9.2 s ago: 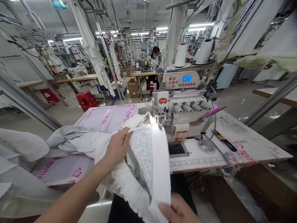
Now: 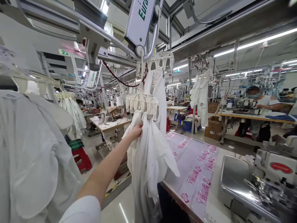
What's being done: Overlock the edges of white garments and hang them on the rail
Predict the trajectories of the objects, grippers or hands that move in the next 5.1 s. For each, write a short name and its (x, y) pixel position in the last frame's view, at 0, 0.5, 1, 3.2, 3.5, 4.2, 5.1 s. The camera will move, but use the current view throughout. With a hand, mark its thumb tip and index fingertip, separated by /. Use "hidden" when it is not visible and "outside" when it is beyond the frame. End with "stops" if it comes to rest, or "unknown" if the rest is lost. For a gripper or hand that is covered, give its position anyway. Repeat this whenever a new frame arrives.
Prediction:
white trousers with elastic waistband: (149, 158) (143, 166) (143, 153) hidden (194, 172) (207, 177) (218, 180)
left hand: (146, 127)/(145, 126) (146, 123)/(146, 125) (170, 130)/(171, 126) unknown

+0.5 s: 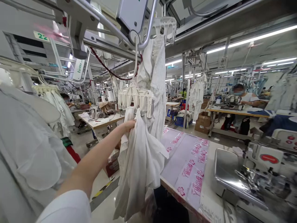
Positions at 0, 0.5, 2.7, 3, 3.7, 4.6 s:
white trousers with elastic waistband: (139, 164) (142, 153) hidden (192, 167) (203, 172) (213, 173)
left hand: (142, 119)/(142, 121) (172, 127)/(172, 122) unknown

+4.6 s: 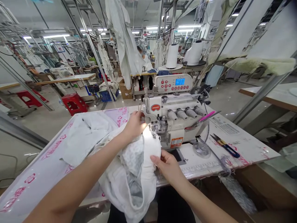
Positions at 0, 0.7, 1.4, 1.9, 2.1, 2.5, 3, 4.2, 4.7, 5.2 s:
white trousers with elastic waistband: (125, 161) (116, 158) (118, 176) (118, 197) (115, 198) (112, 195) (115, 183) (115, 185) (112, 194) (112, 189)
left hand: (146, 124)/(147, 118) (148, 154)/(152, 145) outside outside outside (122, 173)/(124, 171) (116, 157)/(121, 153) outside (136, 178)/(129, 164) (121, 155)/(114, 167)
right hand: (152, 157)/(153, 159) (155, 170)/(162, 182) (156, 175)/(161, 185) outside outside outside unknown

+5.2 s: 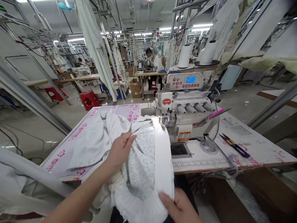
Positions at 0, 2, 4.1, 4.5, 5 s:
white trousers with elastic waistband: (128, 161) (127, 159) (128, 158) (127, 148) (128, 141)
left hand: (135, 137)/(129, 146) (132, 138)/(135, 143) (129, 142)/(126, 150) (131, 119)/(128, 127) (156, 155)/(153, 161)

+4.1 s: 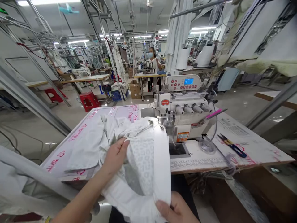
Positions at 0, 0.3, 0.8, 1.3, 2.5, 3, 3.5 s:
white trousers with elastic waistband: (128, 158) (126, 148) (127, 141) (130, 157) (126, 145) (123, 144) (123, 147)
left hand: (128, 142)/(125, 150) (131, 119)/(128, 127) (155, 155)/(152, 161) outside (174, 183)/(182, 177) unknown
right hand: (159, 201)/(157, 213) (159, 169)/(156, 177) (159, 143)/(159, 148) (160, 211)/outside (158, 153)/(167, 164) (164, 141)/(173, 152) (157, 168)/(162, 182)

